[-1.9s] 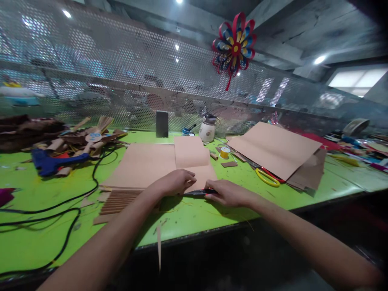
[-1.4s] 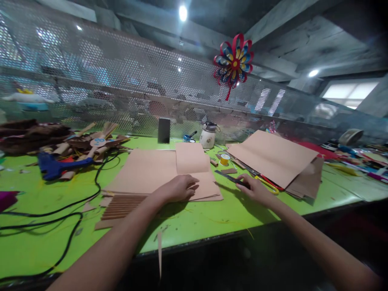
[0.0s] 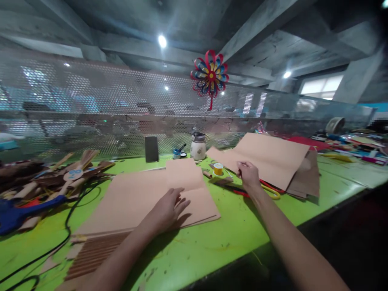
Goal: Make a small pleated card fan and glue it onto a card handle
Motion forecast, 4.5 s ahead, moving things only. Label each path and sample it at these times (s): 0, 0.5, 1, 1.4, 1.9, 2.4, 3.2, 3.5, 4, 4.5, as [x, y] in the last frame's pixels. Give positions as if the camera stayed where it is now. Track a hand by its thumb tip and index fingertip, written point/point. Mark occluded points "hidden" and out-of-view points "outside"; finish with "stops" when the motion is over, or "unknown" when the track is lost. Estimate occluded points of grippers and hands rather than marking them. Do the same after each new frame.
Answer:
brown card piece with blue mark: [188, 186] [188, 186] [184, 186] [184, 187] [200, 160] [187, 195] [182, 171] [180, 173] [175, 180] [172, 181]
long plain brown card piece: [227, 160] [238, 161] [235, 162] stops
left hand: [187, 200]/[185, 191] [186, 205]/[185, 199] [183, 204]/[184, 211] [183, 205]/[185, 212] [167, 180]/[163, 174] [173, 193]/[171, 178] [172, 183]/[174, 186] [174, 184]/[177, 182] [163, 176]/[162, 174] [159, 174]/[154, 173]
right hand: [235, 160]/[236, 159] [235, 162]/[238, 159] [192, 172]/[195, 169] [195, 177]/[197, 175] [213, 153]/[213, 151] [194, 172]/[193, 174] [189, 179]/[189, 182] [187, 183]/[189, 184] [183, 187]/[186, 187] [181, 188]/[183, 189]

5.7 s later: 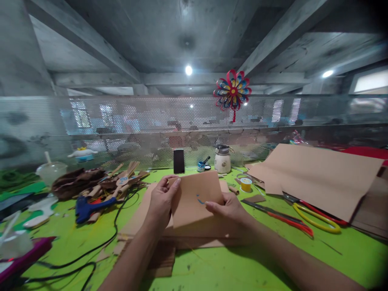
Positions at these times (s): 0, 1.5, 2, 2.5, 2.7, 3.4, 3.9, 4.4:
brown card piece with blue mark: [196, 200] [198, 220] [210, 226] [212, 231] [213, 230] [218, 218] stops
left hand: [182, 180]/[178, 178] [189, 193]/[187, 193] unknown
right hand: [205, 205]/[207, 206] [202, 213]/[199, 214] [206, 200]/[209, 201] [208, 204]/[211, 204] [208, 203]/[210, 202] [206, 197]/[206, 193] stops

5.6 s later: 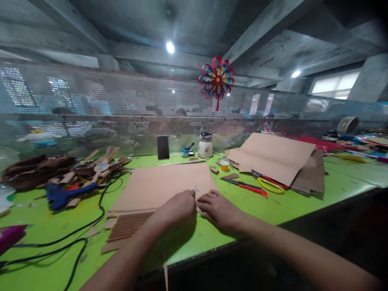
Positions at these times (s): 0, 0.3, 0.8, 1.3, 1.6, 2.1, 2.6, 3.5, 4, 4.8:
red and black utility knife: [245, 186] [245, 186] [245, 186] [245, 186] [245, 186] [245, 186] [245, 186] [239, 181] [245, 181] [236, 187]
left hand: [190, 209]/[192, 214] [189, 209]/[190, 216] [199, 217]/[197, 210] [183, 213]/[188, 207] [174, 214]/[178, 211] [178, 210]/[176, 215] [192, 180]/[191, 173] [192, 175]/[180, 175] [188, 170]/[179, 174] [191, 174]/[183, 178]
right hand: [199, 214]/[197, 210] [204, 214]/[202, 210] [207, 204]/[206, 203] [203, 212]/[203, 209] [204, 212]/[204, 208] [207, 208]/[209, 207] [211, 208]/[211, 211] [234, 182]/[232, 179] [249, 187]/[247, 185] [239, 194]/[236, 191]

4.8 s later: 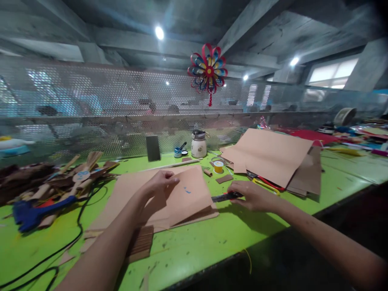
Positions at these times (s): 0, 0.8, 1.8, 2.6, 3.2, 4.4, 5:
red and black utility knife: [229, 196] [221, 194] [219, 200] [228, 203] [227, 194] [220, 204] [217, 206]
brown card piece with blue mark: [187, 195] [188, 199] [190, 198] [189, 202] [189, 198] [189, 199] [192, 202]
left hand: [181, 180]/[173, 184] [191, 195]/[192, 198] [190, 196]/[192, 194] [190, 195]/[189, 197] [187, 194]/[187, 197] [189, 196]/[181, 193] [189, 197]/[186, 195]
right hand: [233, 201]/[229, 199] [221, 198]/[218, 196] [219, 202]/[219, 202] [230, 203]/[230, 203] [227, 196]/[227, 196] [216, 206]/[218, 205] [214, 209]/[216, 208]

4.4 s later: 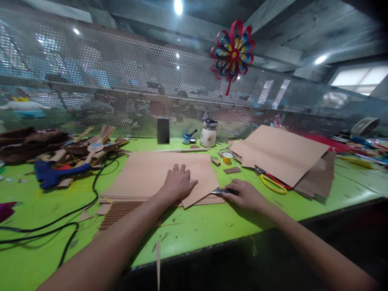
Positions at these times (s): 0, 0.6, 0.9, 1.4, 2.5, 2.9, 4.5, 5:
red and black utility knife: [227, 192] [225, 193] [226, 196] [220, 198] [211, 201] [220, 203] [256, 184] [256, 184]
brown card piece with blue mark: [196, 184] [200, 186] [200, 187] [201, 186] [199, 184] [200, 185] [212, 176] [257, 151]
small plain brown card piece: hidden hidden hidden hidden hidden hidden [195, 195] [255, 156]
right hand: [223, 193]/[224, 192] [221, 195]/[222, 195] [225, 197]/[225, 198] [221, 200]/[218, 198] [211, 204]/[209, 202] [224, 204]/[223, 204] [216, 163]/[216, 163] [263, 145]/[267, 145]

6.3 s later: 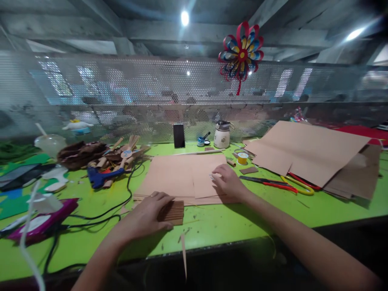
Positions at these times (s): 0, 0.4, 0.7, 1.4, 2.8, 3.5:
pleated brown card: [162, 213] [164, 217] [176, 209] [194, 182] [195, 193] [192, 195]
brown card piece with blue mark: [210, 178] [211, 175] [211, 175] [211, 175] [207, 169] [178, 168]
left hand: [170, 223]/[175, 202] [178, 216]/[172, 221] [179, 211]/[177, 216] [202, 183]/[202, 186] [209, 198]/[206, 201] [206, 196]/[203, 202]
right hand: [212, 175]/[213, 173] [197, 198]/[197, 201] [190, 219]/[190, 213] [212, 186]/[209, 187] [214, 159]/[215, 158] [209, 152]/[210, 150]

